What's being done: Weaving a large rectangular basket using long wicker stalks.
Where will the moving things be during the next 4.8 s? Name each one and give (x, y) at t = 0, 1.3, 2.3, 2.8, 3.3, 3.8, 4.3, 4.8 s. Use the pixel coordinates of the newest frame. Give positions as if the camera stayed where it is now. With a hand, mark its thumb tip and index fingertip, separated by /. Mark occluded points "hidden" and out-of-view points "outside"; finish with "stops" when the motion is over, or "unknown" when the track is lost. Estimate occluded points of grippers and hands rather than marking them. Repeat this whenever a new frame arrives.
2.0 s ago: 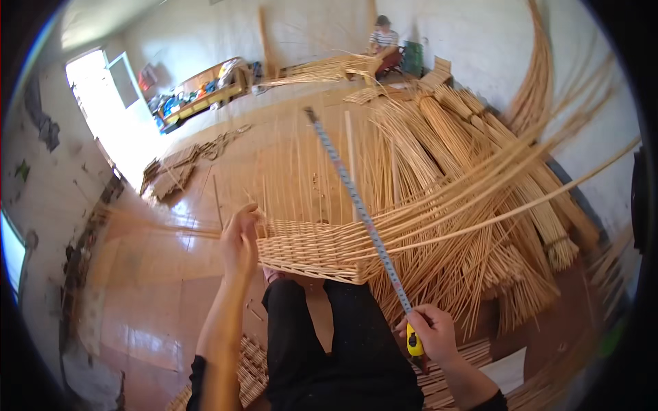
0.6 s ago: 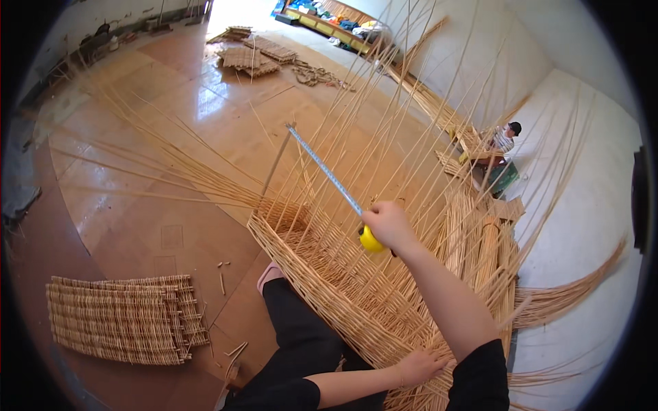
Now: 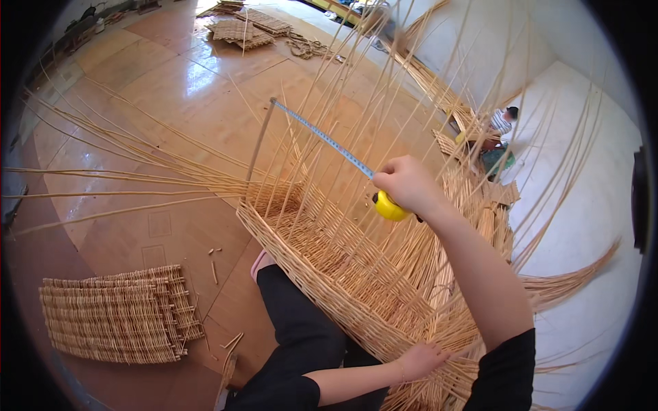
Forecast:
partly woven rectangular wicker basket: (334, 272) (378, 301) (375, 300) (377, 308) (376, 325) (385, 330) (388, 327) (391, 324)
yellow tape measure: (391, 206) (532, 326) (534, 326) (490, 355) outside (374, 393) (363, 388) (363, 388)
left hand: (440, 364)/(448, 352) (449, 356)/(424, 356) (443, 354)/(421, 356) (443, 352)/(419, 354) (456, 338)/(427, 334) (460, 334)/(435, 327) (451, 331)/(435, 331) (449, 335)/(428, 335)
right hand: (380, 180)/(383, 182) (537, 309)/(535, 311) (537, 310)/(536, 309) (495, 344)/(489, 343) outside (399, 388)/(396, 386) (462, 363)/(458, 356) (485, 348)/(482, 331)

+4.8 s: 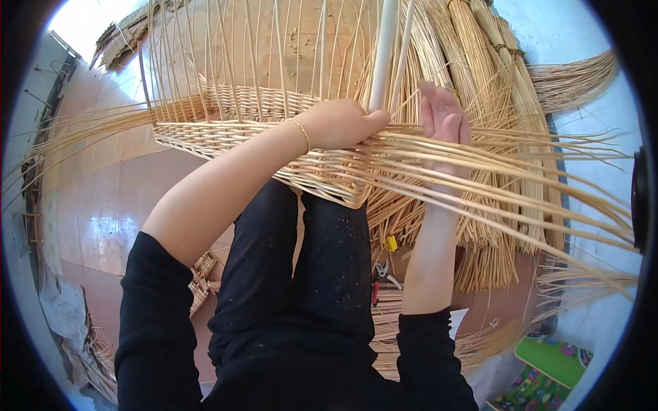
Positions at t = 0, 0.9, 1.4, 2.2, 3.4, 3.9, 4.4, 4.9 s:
partly woven rectangular wicker basket: (269, 139) (258, 135) (251, 136) (284, 142) (265, 144) (307, 143) (287, 138) (279, 140)
left hand: (386, 118)/(366, 135) (380, 132)/(362, 151) (371, 140)/(353, 157) (315, 84)/(307, 96) (311, 4)/outside (270, 86)/(271, 74) (347, 131)/(323, 144) (325, 168)/(354, 134)
right hand: (457, 115)/(437, 89) (407, 159)/(412, 180) (388, 158)/(385, 157) (373, 170)/(364, 164) (395, 145)/(381, 137) (403, 183)/(389, 169) (386, 158)/(375, 147) (367, 202)/(372, 182)

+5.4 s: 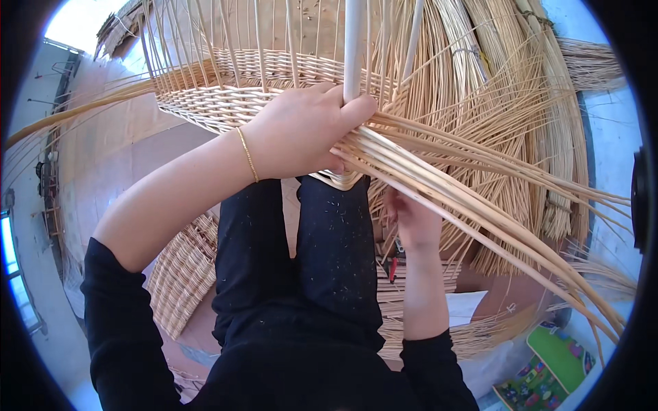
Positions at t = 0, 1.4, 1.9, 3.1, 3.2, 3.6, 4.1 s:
partly woven rectangular wicker basket: (269, 103) (230, 145) (162, 140) (207, 124) (217, 122) (221, 118) (215, 110)
left hand: (337, 161)/(362, 108) (162, 146)/(156, 64) (80, 164)/(75, 136) (204, 188)/(207, 177) (204, 183)/(204, 173) (192, 173)/(196, 168) (202, 166)/(201, 163)
right hand: (404, 178)/(394, 173) (271, 114)/(276, 134) (119, 154)/(127, 169) (233, 178)/(233, 162) (191, 156)/(181, 120) (138, 115)/(115, 85) (193, 137)/(189, 137)

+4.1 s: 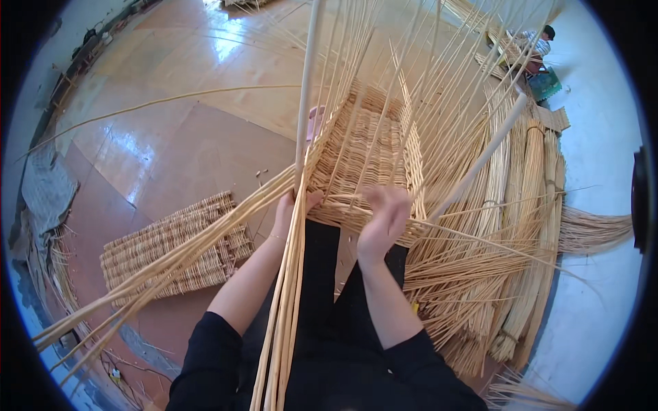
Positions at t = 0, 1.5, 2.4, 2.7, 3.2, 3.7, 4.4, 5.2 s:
partly woven rectangular wicker basket: (362, 164) (363, 171) (369, 177) (378, 174) (377, 173) (385, 177) (381, 178) (465, 240)
left hand: (322, 196)/(313, 191) (364, 209)/(346, 205) (374, 195)/(350, 197) (401, 220)/(389, 215) (405, 215)/(388, 215) (420, 212)/(396, 211) (278, 199)/(281, 196) (354, 207)/(356, 191)
right hand: (392, 192)/(379, 186) (416, 198)/(432, 184) (436, 252)/(448, 238) (447, 244)/(447, 239) (443, 203)/(461, 186) (416, 231)/(426, 219) (416, 229)/(425, 220) (471, 245)/(463, 225)

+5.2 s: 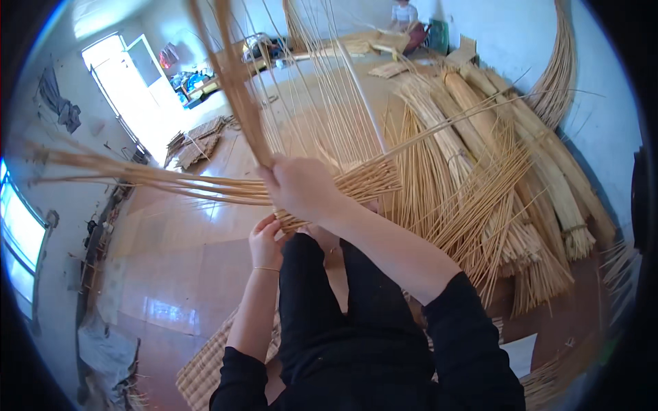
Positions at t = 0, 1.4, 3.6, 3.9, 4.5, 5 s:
partly woven rectangular wicker basket: (334, 185) (300, 207) (337, 173) (318, 173) (338, 184) (316, 178)
left hand: (277, 221)/(278, 214) (242, 235)/(236, 238) unknown
right hand: (262, 176)/(274, 175) (351, 164)/(378, 163) (345, 180)/(360, 177) (386, 137)/(351, 135) (391, 202)/(363, 222) (296, 232)/(318, 239)

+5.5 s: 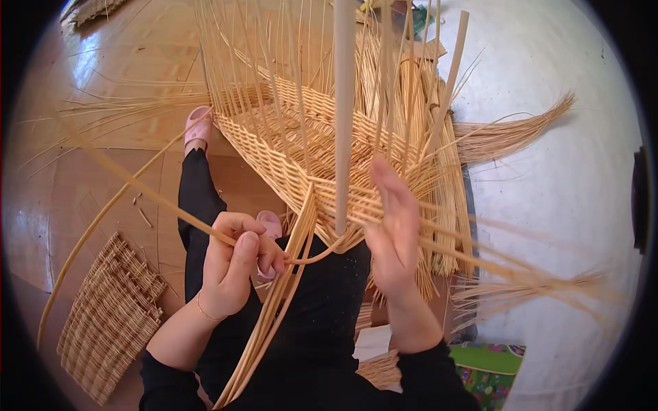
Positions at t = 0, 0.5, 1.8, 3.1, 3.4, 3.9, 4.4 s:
partly woven rectangular wicker basket: (314, 159) (314, 152) (348, 180) (342, 176) (334, 182) (317, 197) (293, 199)
left hand: (250, 235)/(259, 230) (261, 261)/(262, 246) (339, 157)/(335, 133) (292, 186)/(279, 187) (294, 183)/(280, 188) (329, 177)/(310, 162) (227, 215)/(228, 184)
right hand: (366, 230)/(371, 187) (325, 256)/(338, 191) (373, 122)/(371, 94) (355, 192)/(353, 191) (371, 238)/(358, 230) (344, 216)/(326, 210) (302, 221)/(280, 217)

